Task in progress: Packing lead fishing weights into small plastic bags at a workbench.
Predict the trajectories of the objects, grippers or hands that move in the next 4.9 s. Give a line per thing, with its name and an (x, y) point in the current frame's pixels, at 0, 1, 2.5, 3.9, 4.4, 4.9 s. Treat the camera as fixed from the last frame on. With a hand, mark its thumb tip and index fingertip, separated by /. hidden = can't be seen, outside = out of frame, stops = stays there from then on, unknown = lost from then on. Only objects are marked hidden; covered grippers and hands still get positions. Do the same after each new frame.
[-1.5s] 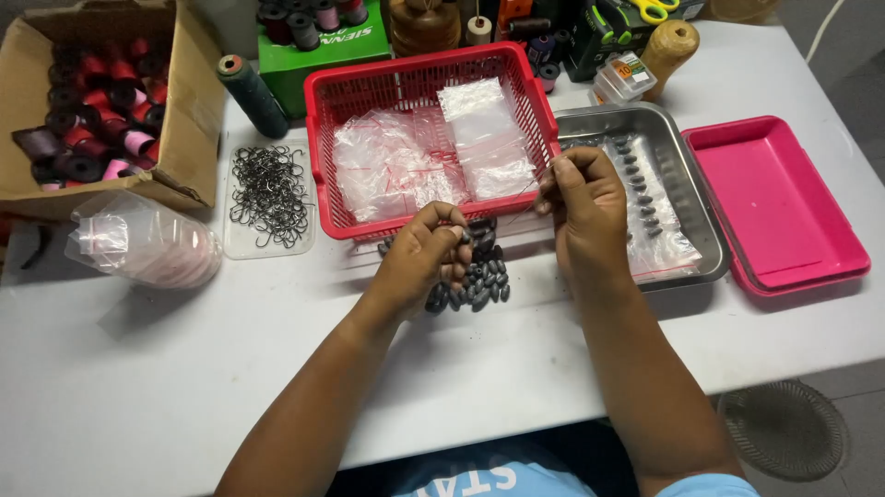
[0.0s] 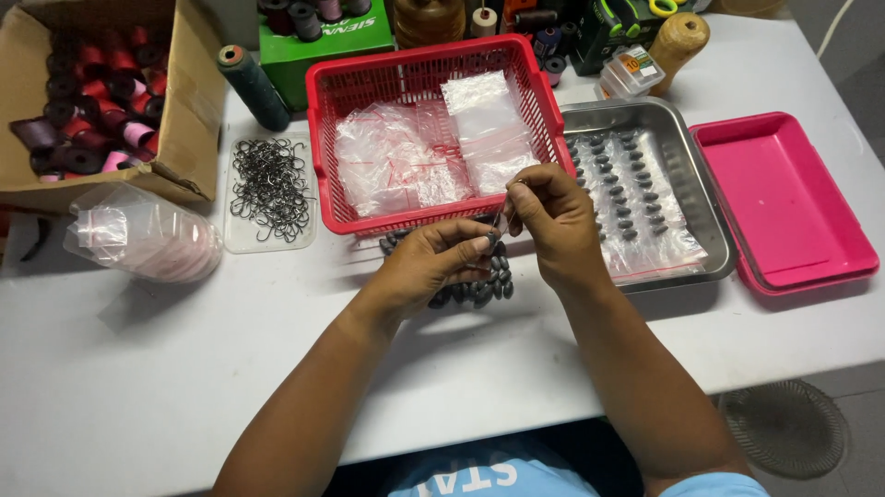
small oval lead weight: (492, 240) (492, 244) (416, 182) (413, 189) hidden hidden
left hand: (483, 241)/(494, 234) (486, 241)/(497, 233) (412, 186)/(407, 172) (418, 194)/(420, 183) (365, 172)/(390, 156) (371, 184)/(390, 184)
right hand: (510, 186)/(507, 187) (507, 187)/(504, 188) (566, 155)/(568, 151) (489, 212)/(484, 197) (459, 155)/(465, 148) (438, 173)/(436, 165)

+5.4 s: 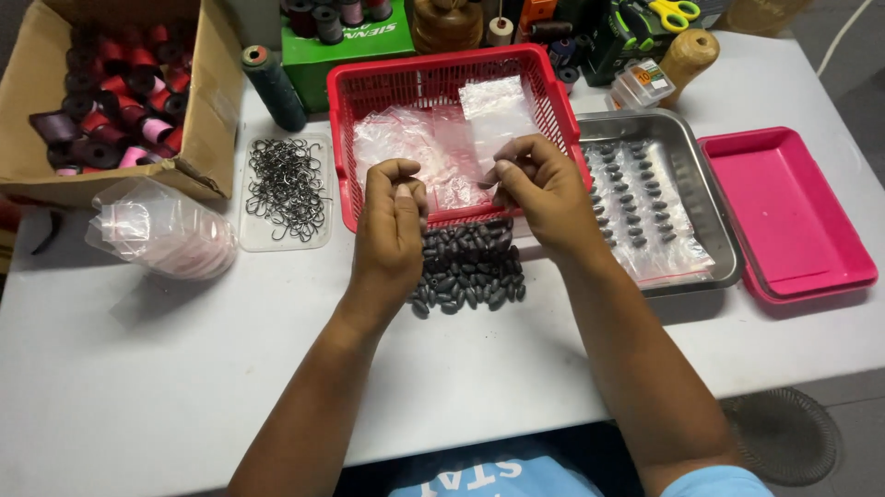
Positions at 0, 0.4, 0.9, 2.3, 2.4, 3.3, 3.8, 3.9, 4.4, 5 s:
small clear zip bag: (470, 163) (479, 193) (472, 194) (488, 207) (500, 213) (499, 171) hidden hidden hidden hidden
small clear zip bag: hidden hidden hidden hidden hidden hidden hidden (492, 146) (477, 215) (486, 224)
left hand: (398, 192)/(419, 173) (508, 239)/(517, 199) (389, 187)/(413, 174) (469, 217)/(462, 191) (497, 246)/(463, 181) (453, 201)/(458, 197) (454, 202)/(458, 197) (454, 202)/(455, 193) (466, 206)/(463, 215) (396, 185)/(411, 170)
right hand: (500, 167)/(497, 158) (487, 218)/(470, 217) (505, 184)/(510, 179) (520, 201)/(516, 209) (534, 194)/(526, 222) (486, 187)/(495, 148) (488, 150)/(499, 158) (491, 140)/(488, 137) (495, 202)/(511, 183) (517, 218)/(486, 229)

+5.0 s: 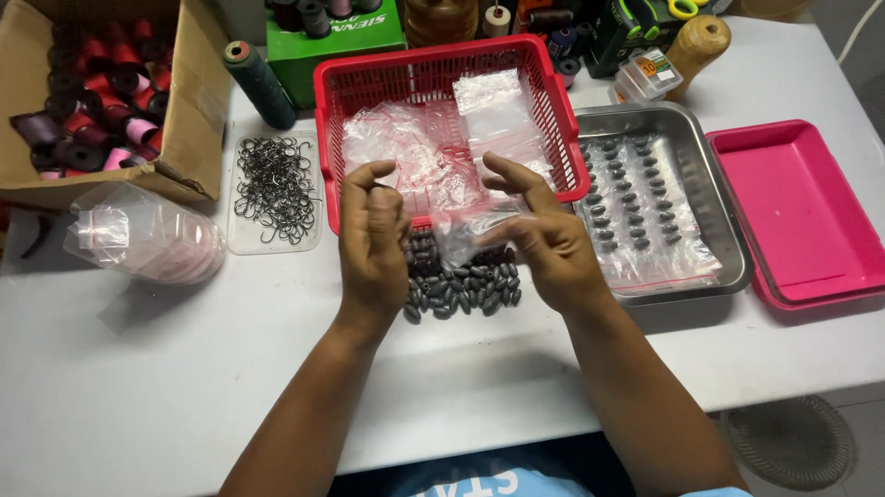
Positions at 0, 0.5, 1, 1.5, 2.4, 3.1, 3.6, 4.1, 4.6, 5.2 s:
small oval lead weight: hidden hidden (416, 188) (418, 184) (533, 216) hidden hidden hidden hidden (557, 152)
small clear zip bag: (473, 231) (515, 186) (518, 184) (503, 208) (528, 188) (496, 221) (471, 246) (442, 252) (458, 260) (468, 269)
left hand: (377, 190)/(395, 173) (405, 191)/(424, 176) (417, 192)/(414, 188) (408, 189)/(410, 182) (533, 273)/(531, 221) (494, 251)/(485, 204) (489, 256)/(479, 232) (424, 192)/(482, 204) (435, 202)/(491, 219) (491, 243)/(510, 223)
right hand: (505, 225)/(473, 236) (530, 201)/(498, 197) (529, 192)/(502, 171) (554, 184)/(498, 188) (565, 182)/(514, 211) (464, 250)/(490, 268) (458, 260)/(489, 277) (556, 205)/(544, 167) (574, 167)/(548, 145) (551, 163)/(544, 145)

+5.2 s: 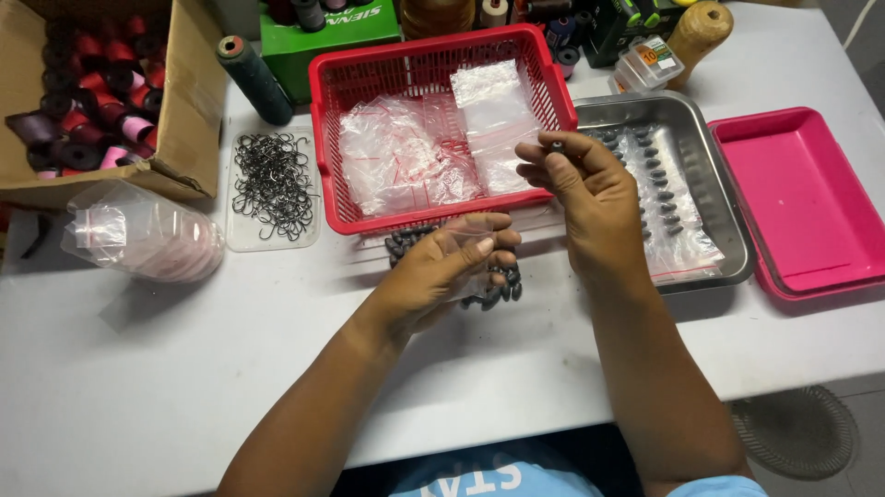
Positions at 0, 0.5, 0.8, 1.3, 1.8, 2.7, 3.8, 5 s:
small oval lead weight: (556, 145) (483, 140) (464, 193) (457, 206) hidden hidden hidden hidden
small clear zip bag: (467, 265) (456, 257) (458, 253) (459, 246) (454, 242) (436, 245) (447, 244) (475, 223)
left hand: (490, 238)/(509, 218) (424, 195)/(500, 213) (431, 196)/(491, 211) (425, 185)/(482, 214) (410, 183)/(488, 194) (383, 188)/(471, 201) (399, 191)/(484, 192) (473, 220)/(477, 225)
right hand: (550, 157)/(542, 138) (488, 144)/(484, 136) (472, 206)/(468, 193) (463, 219)/(462, 211) (460, 168)/(450, 175) (461, 261)/(451, 251) (462, 262)/(459, 258) (490, 223)/(483, 218)

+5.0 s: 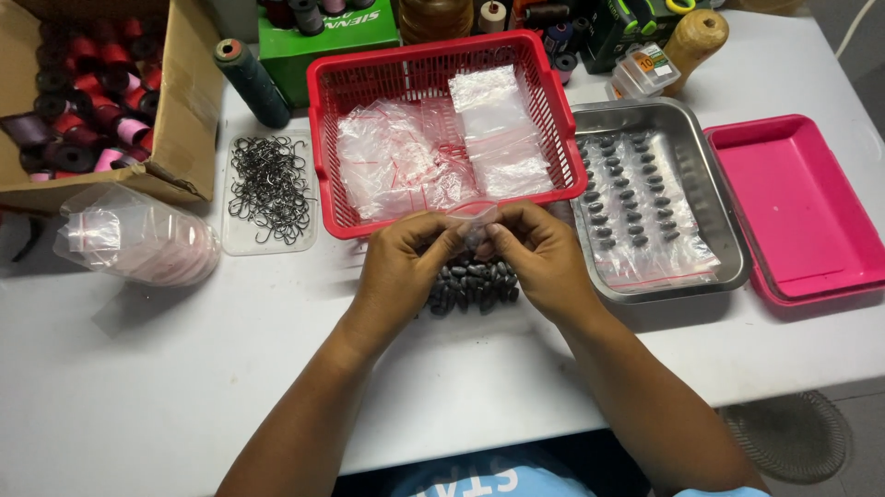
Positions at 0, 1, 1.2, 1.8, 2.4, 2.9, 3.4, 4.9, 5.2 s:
small clear zip bag: (473, 228) (480, 236) (481, 233) (484, 247) stops
left hand: (470, 224)/(474, 230) (477, 239)/(476, 236) (476, 237)/(476, 234) (476, 237)/(475, 238) (480, 238)/(479, 241) (476, 236)/(477, 240) (478, 233)/(475, 236) (484, 235)/(484, 234) (485, 239)/(484, 240)

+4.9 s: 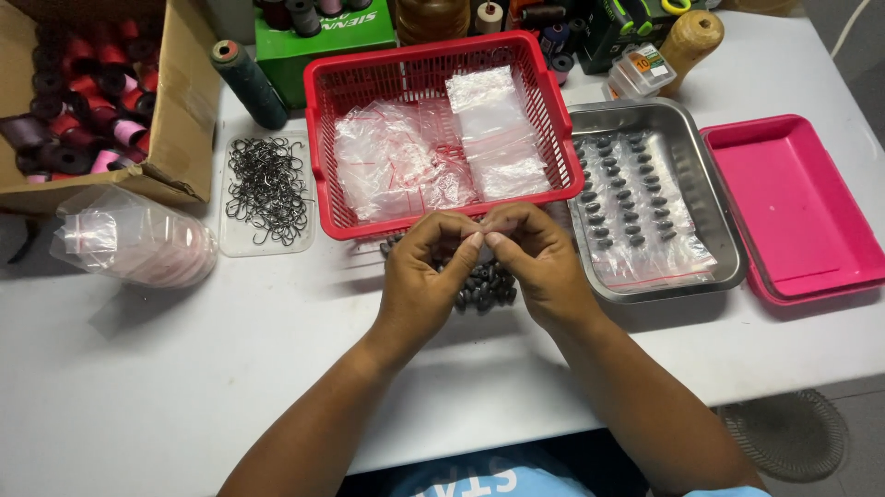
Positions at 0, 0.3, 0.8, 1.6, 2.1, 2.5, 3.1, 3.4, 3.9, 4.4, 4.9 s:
right hand: (484, 239)/(488, 229) (484, 237)/(490, 230) (495, 235)/(497, 232) (499, 236)/(499, 231) (485, 235)/(491, 232) (486, 229)/(489, 223) (482, 233)/(483, 230) (475, 235)/(476, 222) (482, 225)/(474, 217) (493, 226)/(484, 220) (499, 222)/(490, 214)

